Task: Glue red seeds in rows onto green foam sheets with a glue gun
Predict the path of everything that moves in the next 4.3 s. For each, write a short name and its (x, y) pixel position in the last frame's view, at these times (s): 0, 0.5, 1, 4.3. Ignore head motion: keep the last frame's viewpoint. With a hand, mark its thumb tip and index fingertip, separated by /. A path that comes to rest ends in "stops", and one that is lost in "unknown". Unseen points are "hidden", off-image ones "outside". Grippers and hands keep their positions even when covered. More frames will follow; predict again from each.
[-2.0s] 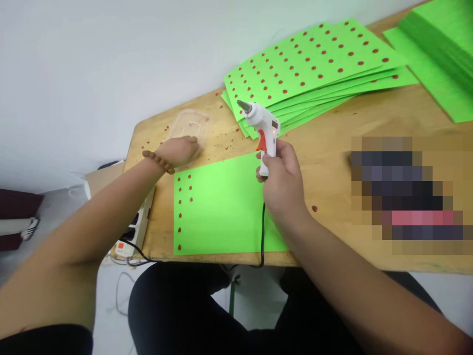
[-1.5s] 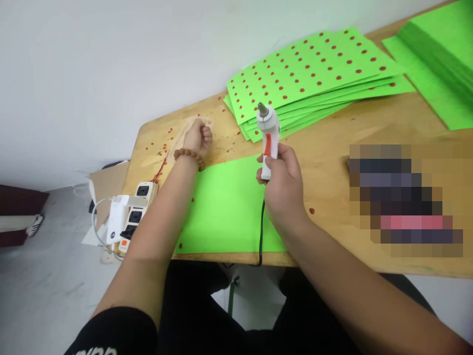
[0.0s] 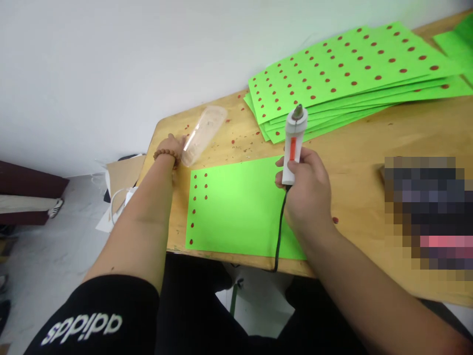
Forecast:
white hot glue gun: (294, 135) (294, 129) (293, 133) (222, 185)
left hand: (185, 135)/(177, 139) (187, 137)/(183, 145) (169, 113)/(174, 123) (224, 197)/(219, 220)
right hand: (287, 162)/(287, 156) (285, 160)/(285, 157) (286, 162)/(284, 157) (211, 209)/(228, 195)

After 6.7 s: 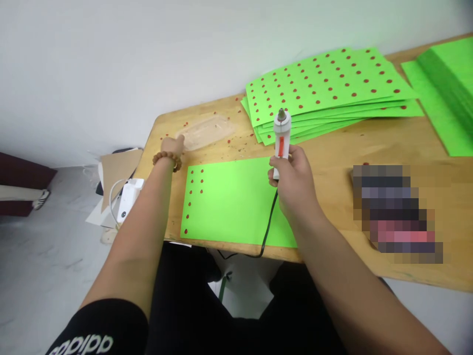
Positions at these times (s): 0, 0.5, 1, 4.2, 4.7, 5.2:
clear plastic container: hidden hidden (197, 117) (187, 124) stops

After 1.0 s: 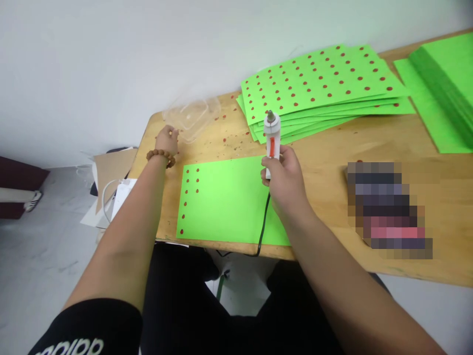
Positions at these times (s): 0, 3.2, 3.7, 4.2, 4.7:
white hot glue gun: (273, 134) (277, 129) (278, 126) (273, 131) (247, 152)
clear plastic container: (192, 116) (183, 124) stops
right hand: (261, 159)/(269, 155) (264, 157)/(272, 154) (264, 156)/(271, 153) (263, 158)/(269, 156) (241, 173)/(252, 167)

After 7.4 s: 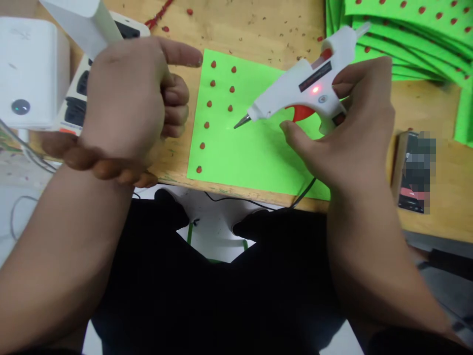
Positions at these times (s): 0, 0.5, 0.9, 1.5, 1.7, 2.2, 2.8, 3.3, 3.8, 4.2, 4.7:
white hot glue gun: (307, 84) (325, 68) (333, 63) (308, 77) (308, 78) (309, 78) (307, 77) (307, 77) (307, 76) (307, 75) (313, 76)
red seed: hidden hidden hidden hidden hidden (222, 101) (225, 116) (222, 125) (225, 128) stops
left hand: (172, 76)/(190, 70) (170, 54)/(188, 80) (177, 87)/(186, 69) (181, 77)/(184, 72) (195, 78)/(197, 81) (218, 98)/(218, 106) (222, 117)/(220, 121) (216, 124)/(215, 127) (219, 128)/(215, 131) (222, 126)/(221, 129) (210, 98)/(215, 104)
right hand: (282, 128)/(322, 93) (296, 112)/(334, 84) (302, 112)/(337, 82) (284, 123)/(315, 87) (285, 123)/(316, 88) (286, 122)/(316, 90) (283, 122)/(312, 88) (283, 121)/(313, 87) (285, 120)/(311, 86) (285, 120)/(311, 87) (288, 125)/(318, 88)

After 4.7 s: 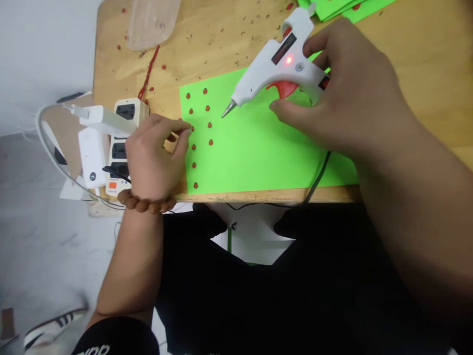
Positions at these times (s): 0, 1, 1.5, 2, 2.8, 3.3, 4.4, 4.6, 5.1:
white hot glue gun: (279, 61) (256, 112) (271, 89) (271, 84) (264, 82) stops
red seed: hidden hidden hidden hidden (180, 144) (206, 156) (214, 159) stops
left hand: (185, 131)/(194, 130) (186, 143)/(187, 141) (172, 140)/(175, 135) (177, 147)/(181, 146) (179, 145)/(179, 144) (201, 161)/(205, 158) (209, 162)/(213, 160) (212, 162)/(215, 163) (166, 150)/(170, 150)
right hand: (274, 117)/(292, 68) (271, 140)/(267, 109) (262, 131)/(288, 98) (268, 132)/(283, 91) (264, 120)/(279, 91) (265, 129)/(282, 90) (265, 127)/(281, 91) (266, 129)/(283, 92) (264, 132)/(276, 91)

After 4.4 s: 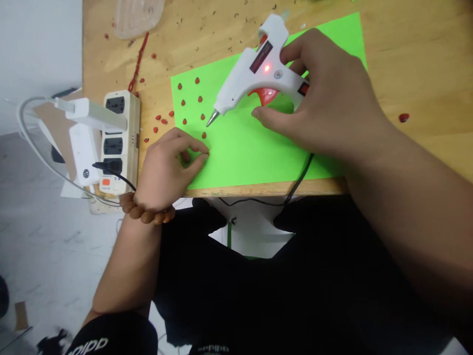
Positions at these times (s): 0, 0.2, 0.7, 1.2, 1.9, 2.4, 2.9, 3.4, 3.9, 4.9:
white hot glue gun: (256, 69) (257, 69) (257, 70) (247, 99) (237, 122) (244, 116) (264, 74) (257, 70) (261, 70) (261, 71)
red seed: hidden hidden hidden hidden (193, 161) (203, 169) (214, 173) (209, 172) (210, 172) (212, 174)
left hand: (202, 156)/(206, 154) (206, 156)/(208, 157) (158, 145)/(162, 145) (168, 149)/(167, 151) (184, 166)/(188, 166) (192, 174)/(194, 176) (205, 177)/(207, 179) (210, 173)/(206, 173) (206, 176)/(206, 175) (208, 177)/(206, 182)
right hand: (259, 118)/(274, 78) (260, 120)/(277, 79) (259, 123)/(270, 79) (258, 136)/(256, 94) (259, 147)/(245, 115) (265, 145)/(253, 107) (274, 118)/(302, 75) (275, 113)/(279, 80) (278, 118)/(299, 75) (278, 120)/(299, 74)

